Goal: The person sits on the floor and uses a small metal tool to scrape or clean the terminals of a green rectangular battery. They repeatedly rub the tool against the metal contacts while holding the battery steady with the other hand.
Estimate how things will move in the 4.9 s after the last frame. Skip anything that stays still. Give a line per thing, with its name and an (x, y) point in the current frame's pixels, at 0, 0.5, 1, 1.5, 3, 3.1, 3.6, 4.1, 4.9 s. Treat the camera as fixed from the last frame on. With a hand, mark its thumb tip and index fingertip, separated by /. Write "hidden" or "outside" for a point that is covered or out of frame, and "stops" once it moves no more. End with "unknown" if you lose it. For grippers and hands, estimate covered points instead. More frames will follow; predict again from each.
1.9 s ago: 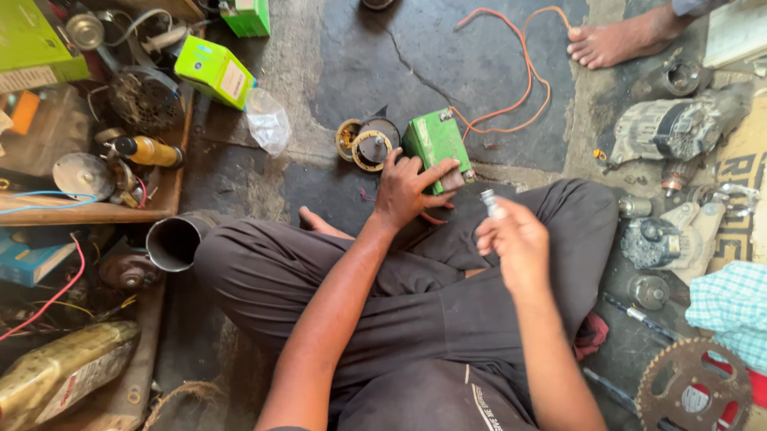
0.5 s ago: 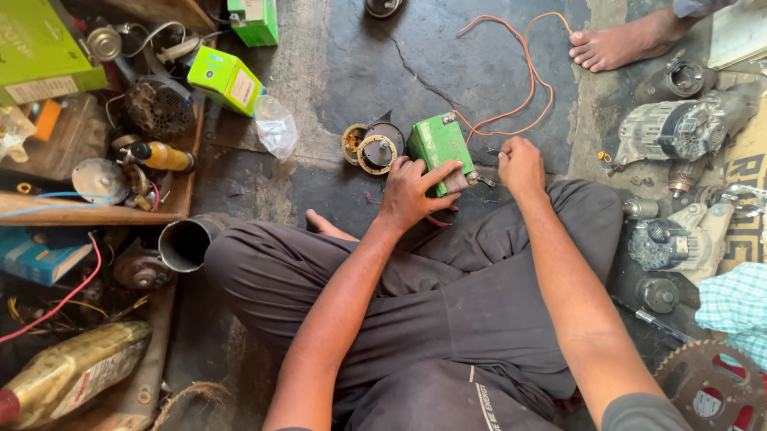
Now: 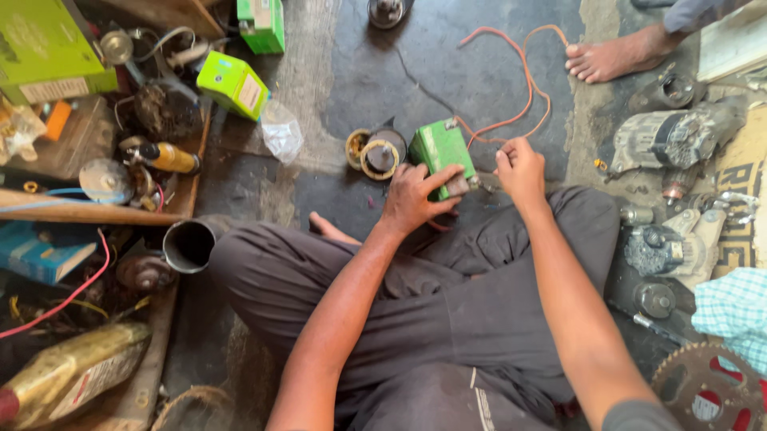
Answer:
small flat metal piece: (499, 156) (538, 200) (488, 192) (458, 197) stops
right hand: (498, 152)/(502, 152) (537, 203)/(555, 202) (493, 199)/(496, 189) (461, 200)/(457, 213) (457, 206)/(460, 223) (458, 207)/(460, 223) (459, 205)/(460, 221) stops

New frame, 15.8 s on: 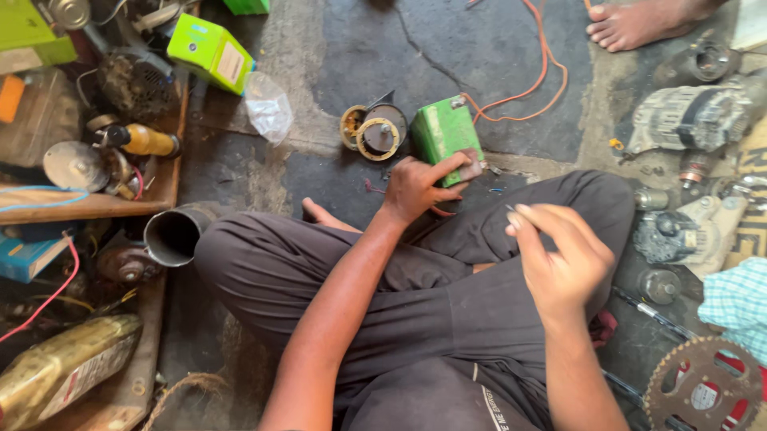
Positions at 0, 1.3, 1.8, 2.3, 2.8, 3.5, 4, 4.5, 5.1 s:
small flat metal piece: (511, 208) (466, 170) (465, 169) (517, 152) (480, 141) (486, 146) (485, 192) hidden hidden
round metal horn housing with brass-coloured interior: (355, 127) (355, 127) (355, 127) (355, 127) (346, 123) (338, 113) (440, 177) (406, 158) (319, 130)
left hand: (463, 188)/(464, 159) (463, 182)/(464, 154) (461, 182)/(462, 159) (451, 181)/(457, 147) (343, 128)/(331, 110) (349, 118)/(329, 102) (437, 178)/(454, 151) (412, 162)/(420, 119) (311, 116)/(316, 101)
right hand: (520, 218)/(527, 211) (471, 177)/(471, 183) (466, 172)/(470, 190) (518, 154)/(523, 156) (488, 144)/(487, 136) (496, 144)/(495, 139) (493, 202)/(493, 190) (482, 200)/(483, 190) (455, 182)/(471, 182)

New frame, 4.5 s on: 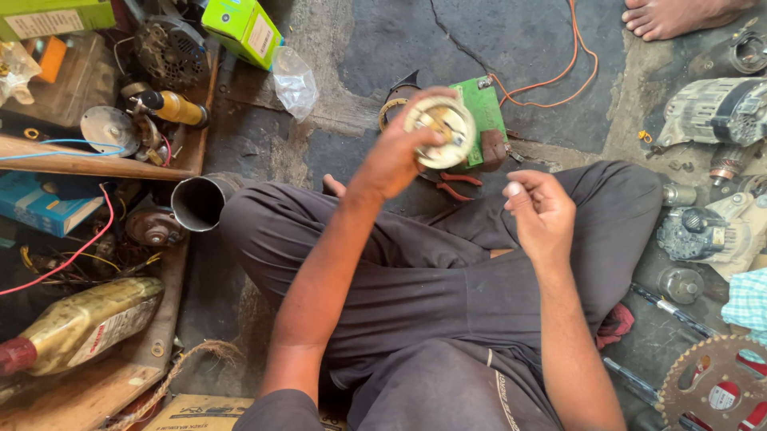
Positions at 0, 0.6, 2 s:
round metal horn housing with brass-coloured interior: (439, 132) (350, 102) (332, 99)
black horn diaphragm with tan gasket ring: (397, 110) (397, 110) (368, 147)
left hand: (442, 138)/(454, 95) (342, 87)/(348, 73) (315, 78)/(323, 70)
right hand: (511, 184)/(512, 174) (484, 164)/(500, 164) (360, 182)/(345, 139)

